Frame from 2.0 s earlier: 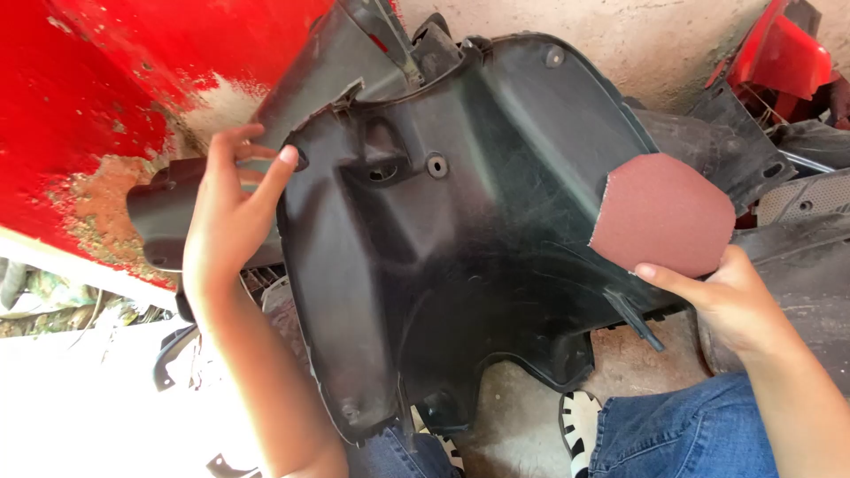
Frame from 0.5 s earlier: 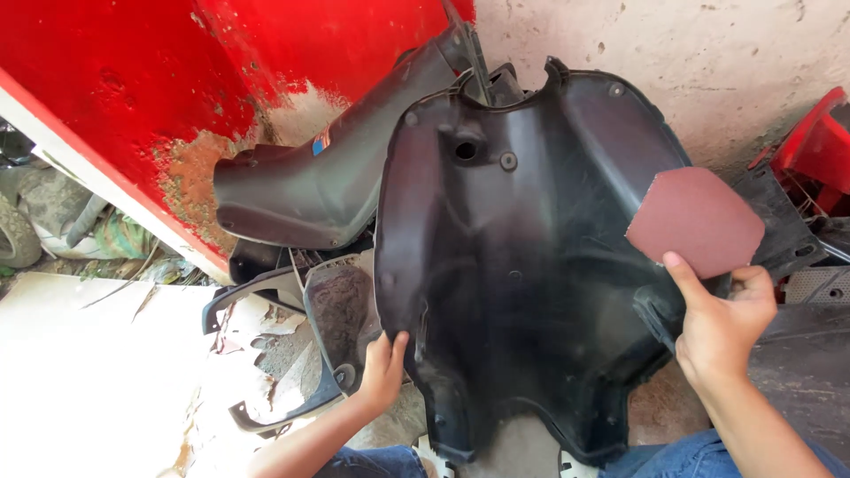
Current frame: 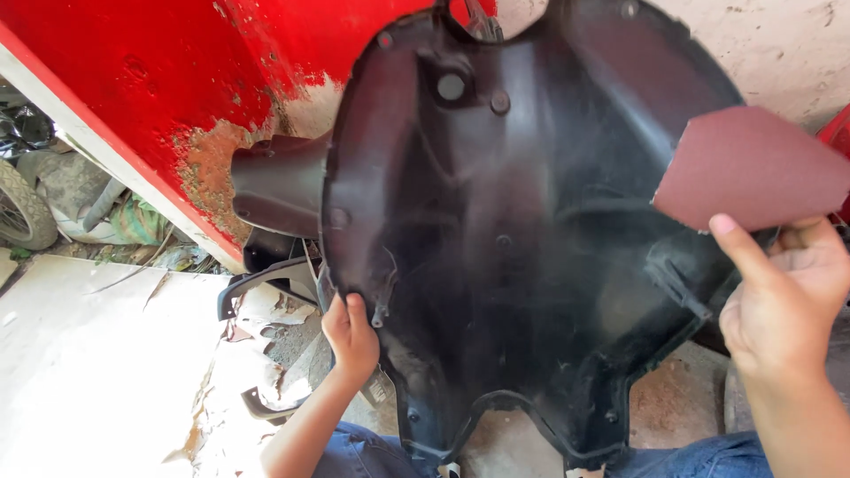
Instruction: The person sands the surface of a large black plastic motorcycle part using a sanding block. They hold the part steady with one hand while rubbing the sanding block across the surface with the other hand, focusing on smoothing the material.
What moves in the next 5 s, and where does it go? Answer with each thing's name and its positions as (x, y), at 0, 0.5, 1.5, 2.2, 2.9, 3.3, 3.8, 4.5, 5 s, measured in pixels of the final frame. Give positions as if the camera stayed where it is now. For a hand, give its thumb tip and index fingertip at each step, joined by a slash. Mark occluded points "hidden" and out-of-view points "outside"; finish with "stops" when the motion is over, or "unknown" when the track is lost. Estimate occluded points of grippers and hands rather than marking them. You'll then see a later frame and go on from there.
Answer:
large black plastic motorcycle panel: (505, 242) (491, 224) (511, 204) (516, 206) (497, 248) (442, 227) (418, 260) (408, 267) (408, 269)
reddish-brown sandpaper piece: (750, 169) (699, 129) (771, 110) (763, 93) (636, 162) (564, 99) (492, 112) (469, 115) (509, 93)
left hand: (354, 293)/(365, 284) (363, 251)/(368, 243) (376, 203)/(384, 195) (336, 179)/(338, 218) (361, 273)/(373, 271) (277, 251)/(295, 270) (276, 228)/(293, 251) (298, 322)/(308, 332) (257, 261)/(284, 247)
right hand: (721, 222)/(768, 195) (684, 173)/(707, 142) (763, 147)/(753, 139) (792, 134)/(806, 108) (661, 189)/(713, 139) (593, 116)/(616, 68) (517, 118)/(519, 80) (491, 122)/(489, 86) (527, 109)/(541, 85)

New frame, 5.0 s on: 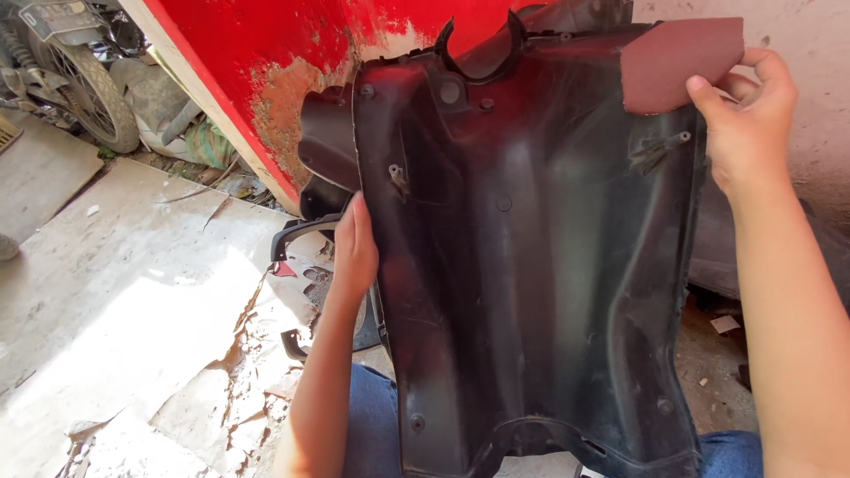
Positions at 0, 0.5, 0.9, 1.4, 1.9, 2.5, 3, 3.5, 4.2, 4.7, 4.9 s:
large black plastic motorcycle panel: (507, 239) (524, 242) (501, 243) (520, 242) (535, 239) (509, 260) (516, 233) (515, 228) (522, 226) (518, 234) (510, 230)
reddish-brown sandpaper piece: (677, 64) (588, 139) (610, 272) (627, 298) (657, 352) (698, 427) hidden hidden hidden hidden hidden
left hand: (359, 200)/(382, 189) (373, 165)/(394, 170) (332, 208)/(360, 193) (352, 260)/(371, 233) (542, 371)/(517, 316) (498, 390)/(506, 365) (375, 260)/(381, 226) (381, 168)/(380, 151) (391, 204)/(395, 212) (373, 217)/(369, 211) (366, 217)/(362, 210)
right hand: (693, 87)/(723, 60) (611, 174)/(644, 137) (630, 283)/(647, 252) (607, 329)/(628, 286) (586, 318)/(604, 273) (614, 328)/(633, 291) (635, 295)/(668, 258) (623, 275)/(660, 252) (720, 320)/(707, 289) (679, 356)/(674, 349) (636, 369)/(631, 362)

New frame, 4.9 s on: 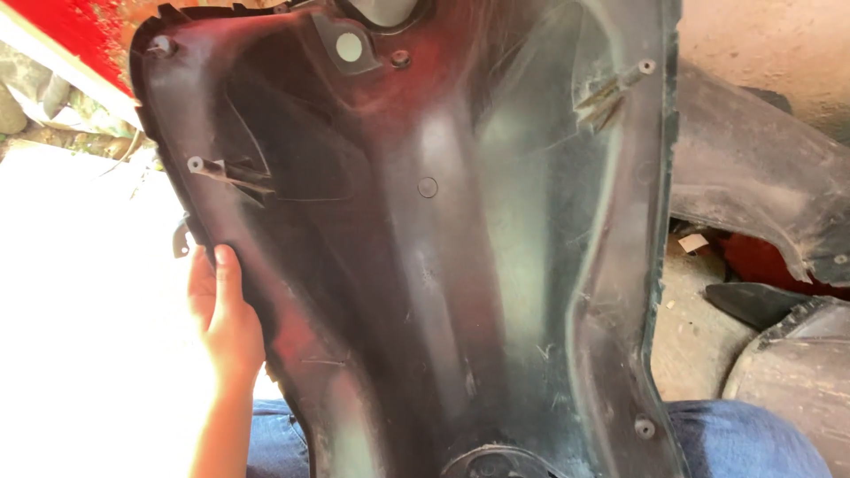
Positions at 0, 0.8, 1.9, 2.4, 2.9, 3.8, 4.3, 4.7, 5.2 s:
large black plastic motorcycle panel: (433, 223) (446, 240) (412, 233) (407, 226) stops
reddish-brown sandpaper piece: hidden hidden (573, 198) (577, 196) (531, 296) (579, 198) (561, 198) (550, 235) (576, 204)
left hand: (218, 256)/(219, 238) (228, 260)/(228, 235) (223, 260)/(226, 250) (214, 259)/(217, 258) (210, 261)/(218, 255) (208, 263)/(215, 252) (211, 263)/(219, 251) (213, 263)/(221, 251) (209, 266)/(216, 258)

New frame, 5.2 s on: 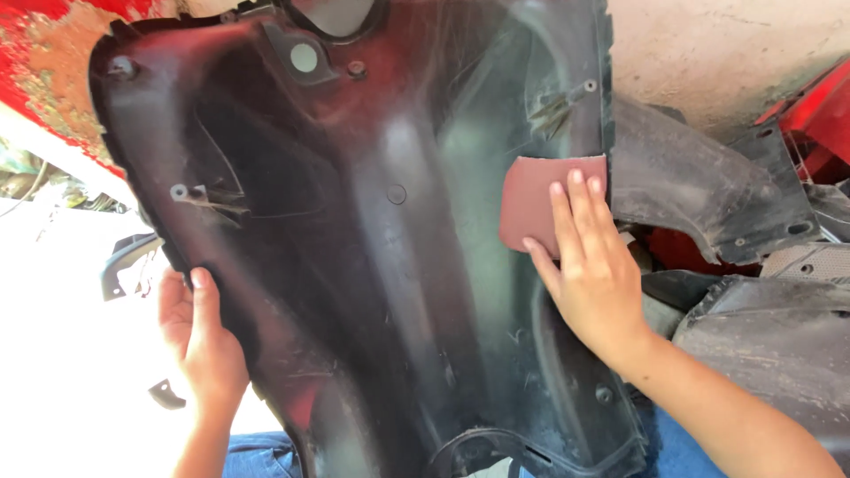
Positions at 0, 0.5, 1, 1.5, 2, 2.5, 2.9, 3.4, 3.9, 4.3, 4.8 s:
reddish-brown sandpaper piece: (550, 204) (533, 232) (487, 265) (504, 187) (471, 258) (507, 212) (473, 282) (472, 305) (509, 219) (518, 187) (481, 258)
right hand: (525, 258)/(550, 207) (522, 262)/(538, 213) (492, 297)/(493, 246) (493, 237)/(506, 180) (483, 273)/(490, 225) (505, 264)/(492, 214) (493, 319)/(466, 283) (480, 329)/(461, 297) (470, 296)/(471, 231) (464, 271)/(477, 202) (487, 286)/(473, 242)

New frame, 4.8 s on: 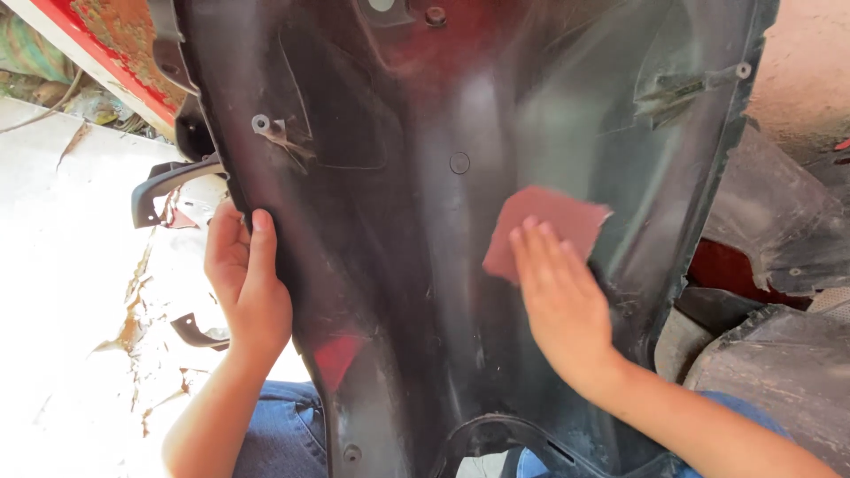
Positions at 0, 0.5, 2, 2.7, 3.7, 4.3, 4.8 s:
large black plastic motorcycle panel: (462, 199) (462, 196) (548, 238) (548, 237) (512, 217) (518, 208) (523, 209)
reddish-brown sandpaper piece: (545, 238) (606, 176) (686, 205) (705, 185) (649, 144) (646, 205) (617, 198)
left hand: (263, 214)/(268, 208) (261, 216)/(262, 220) (640, 251)/(653, 182) (731, 213)/(724, 133) (677, 187)/(654, 106) (679, 254)/(657, 165) (619, 250)/(664, 182)
right hand: (544, 268)/(539, 220) (576, 235)/(571, 185) (659, 217)/(767, 171) (772, 206)/(727, 207) (728, 193)/(694, 207) (730, 184)/(700, 203) (733, 186)/(700, 195)

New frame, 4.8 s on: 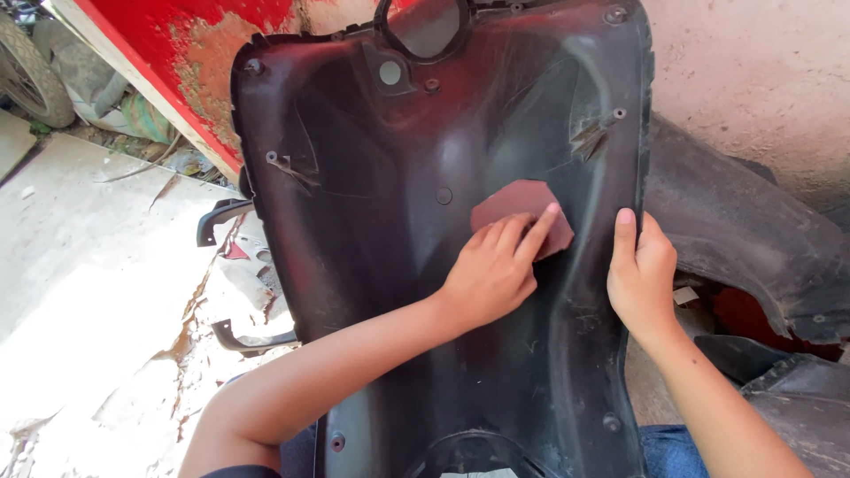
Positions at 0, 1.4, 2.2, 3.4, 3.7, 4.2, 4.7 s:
reddish-brown sandpaper piece: (522, 222) (500, 226) (505, 225) (405, 225) (366, 207) (385, 284) (359, 250)
left hand: (534, 268)/(552, 206) (509, 253)/(529, 205) (523, 272)/(523, 200) (432, 265)/(406, 196) (410, 265)/(385, 199) (413, 342)/(396, 265) (365, 281)/(371, 235)
right hand: (626, 212)/(615, 224) (620, 212)/(611, 230) (618, 219)/(621, 200) (617, 219)/(620, 202) (620, 221)/(623, 205) (627, 218)/(630, 209) (630, 223)/(636, 209)

